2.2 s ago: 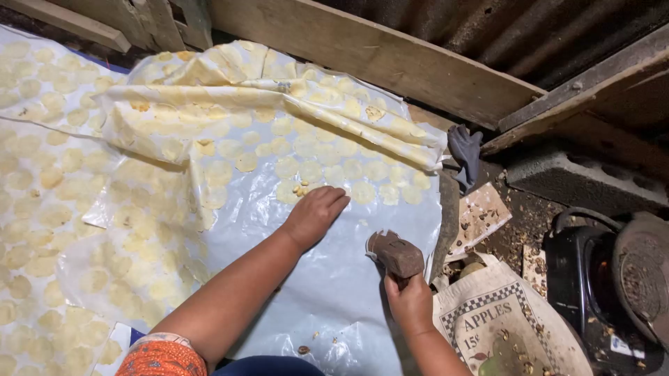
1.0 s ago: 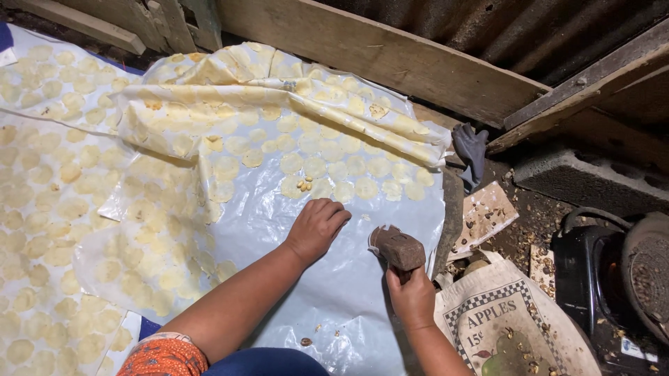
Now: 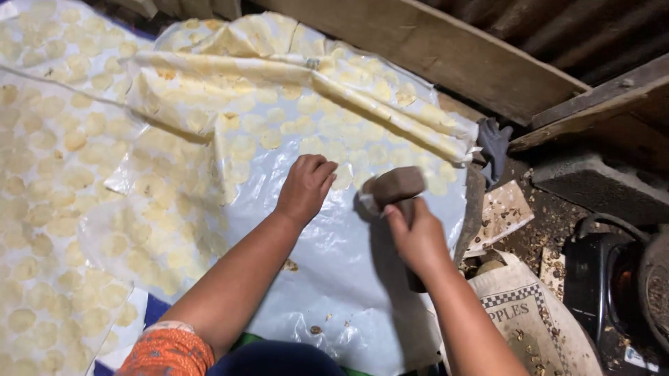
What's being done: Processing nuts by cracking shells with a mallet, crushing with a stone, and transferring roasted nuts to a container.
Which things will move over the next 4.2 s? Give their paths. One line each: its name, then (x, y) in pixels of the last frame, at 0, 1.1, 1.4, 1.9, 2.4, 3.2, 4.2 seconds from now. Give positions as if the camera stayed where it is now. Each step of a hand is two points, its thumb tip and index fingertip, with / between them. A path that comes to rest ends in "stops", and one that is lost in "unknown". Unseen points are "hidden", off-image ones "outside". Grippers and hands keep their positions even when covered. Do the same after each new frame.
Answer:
mallet with dark handle: (397, 194) (391, 199) (378, 202) (408, 197) (358, 204) (353, 203) (331, 195)
left hand: (334, 177)/(335, 166) (324, 187)/(324, 168) (323, 181)/(318, 174) (344, 209)/(339, 200) (311, 185)/(315, 179) (304, 179)/(311, 169) (280, 188)/(291, 167)
right hand: (382, 212)/(402, 213) (380, 216)/(400, 226) (370, 220)/(388, 221) (393, 216)/(409, 225) (354, 219)/(370, 224) (347, 223)/(369, 222) (328, 217)/(353, 202)

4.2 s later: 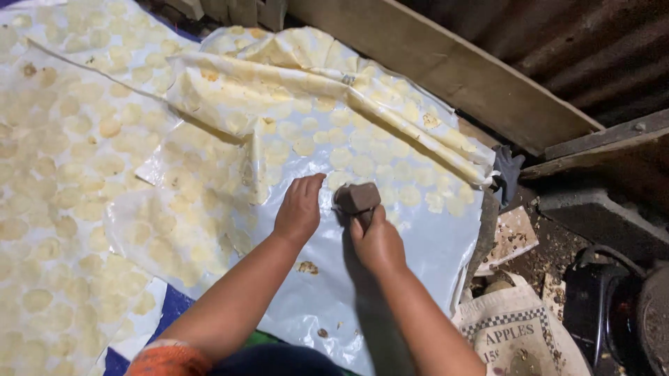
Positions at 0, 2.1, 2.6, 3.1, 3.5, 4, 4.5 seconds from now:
mallet with dark handle: (360, 204) (413, 237) (415, 244) (413, 255) stops
right hand: (356, 224)/(378, 212) (404, 263)/(418, 256) (415, 275)/(430, 269) outside outside outside outside

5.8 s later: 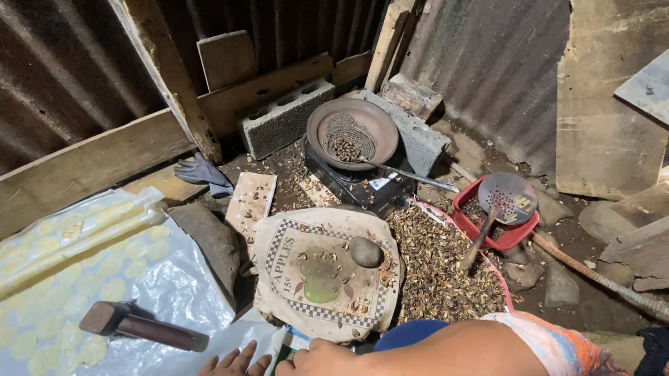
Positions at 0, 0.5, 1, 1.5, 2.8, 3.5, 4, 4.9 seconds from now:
wire strainer with metal handle: (350, 144) (350, 144) (350, 144) (350, 144) (310, 113) (341, 136) (348, 137) (348, 137)
perforated ladle with wooden handle: (507, 198) (507, 198) (507, 198) (507, 198) (357, 134) (371, 119) (382, 119) (382, 119)
red plastic container: (491, 214) (491, 214) (491, 214) (491, 214) (491, 214) (491, 214) (491, 214) (499, 184)
right hand: (300, 375)/(294, 368) outside/(295, 370) (350, 239)/(350, 235) (380, 188)/(387, 182) (382, 181)/(382, 173) (400, 174)/(398, 162) (417, 185)/(413, 184) (489, 219)/(506, 220)

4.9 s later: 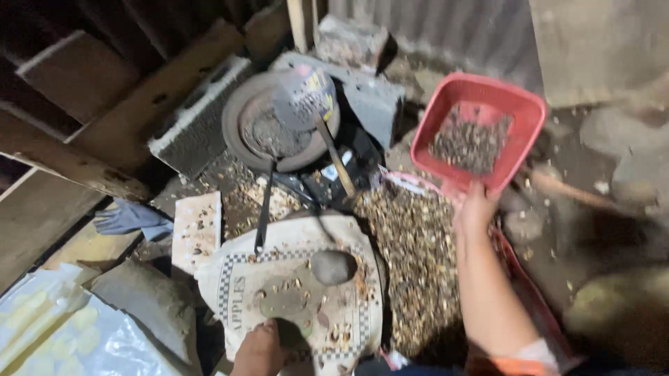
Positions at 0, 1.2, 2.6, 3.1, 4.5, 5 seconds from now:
wire strainer with metal handle: (277, 134) (277, 134) (277, 134) (277, 134) (235, 92) (223, 85)
perforated ladle with wooden handle: (305, 99) (460, 119) (429, 155) (430, 154) (324, 98) (287, 128)
red plastic container: (478, 134) (429, 149) stops
round grey stone: (333, 267) (333, 267) (336, 266) (350, 293) stops
left hand: (276, 346)/(272, 334) (295, 350)/(278, 331) (333, 293)/(324, 250) (318, 304)/(320, 272) (201, 205)/(225, 217) (185, 202)/(213, 213)
right hand: (475, 183)/(497, 175) (501, 216)/(508, 193) (488, 208)/(479, 202) (491, 217)/(482, 212) (390, 150)/(389, 136) (338, 164)/(337, 156)

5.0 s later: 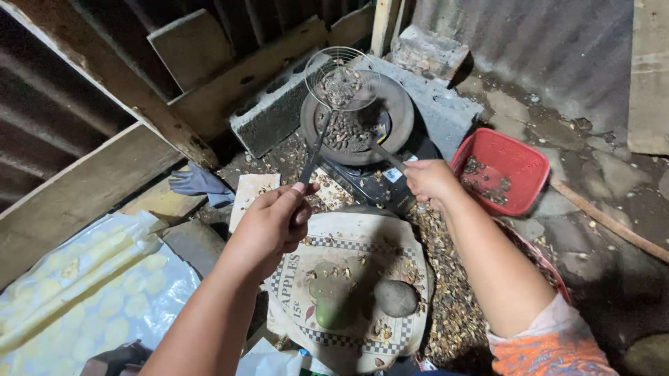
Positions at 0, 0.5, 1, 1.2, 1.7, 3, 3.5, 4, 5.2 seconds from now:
wire strainer with metal handle: (341, 81) (337, 74) (344, 100) (352, 123) (354, 123) (355, 129) stops
perforated ladle with wooden handle: (362, 127) (367, 99) (451, 87) (513, 145) (505, 156) stops
round grey stone: (395, 298) (395, 298) (395, 298) (395, 298) (395, 298) (395, 298) (395, 298) (395, 298) (367, 266)
left hand: (299, 180)/(317, 194) (288, 179)/(308, 190) (314, 195)/(328, 206) (340, 207)/(355, 211) (372, 276)/(374, 267) (278, 241)/(287, 235) (281, 224)/(295, 217) (331, 266)/(337, 264) (341, 275)/(337, 272)
right hand: (410, 171)/(407, 163) (409, 166)/(405, 148) (459, 184)/(466, 168) (509, 220)/(514, 214) (388, 198)/(391, 187) (343, 122)/(353, 111) (351, 129)/(352, 129) (377, 265)/(376, 260) (365, 279)/(365, 256)

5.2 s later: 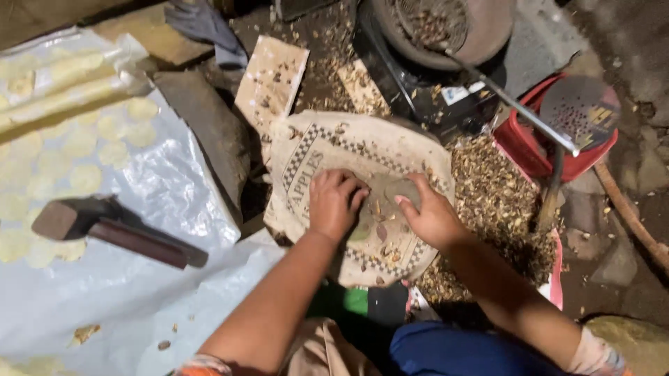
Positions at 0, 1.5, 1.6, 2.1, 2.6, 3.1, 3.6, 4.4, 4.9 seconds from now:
round grey stone: (403, 195) (386, 192) (384, 194) (366, 186) (340, 190) (350, 184) (340, 174) (393, 185) (383, 189)
left hand: (367, 197)/(362, 193) (347, 201)/(342, 185) (341, 199)/(339, 187) (340, 192)/(337, 187) (325, 199)/(322, 189) (320, 191)/(322, 183) (357, 235)/(312, 182) (335, 232)/(336, 224) (342, 203)/(341, 196)
right hand: (397, 208)/(402, 185) (380, 204)/(389, 182) (380, 208)/(384, 182) (366, 196)/(370, 170) (343, 198)/(341, 170) (348, 198)/(353, 173) (338, 190)/(339, 164) (394, 197)/(391, 173) (382, 201)/(383, 175)

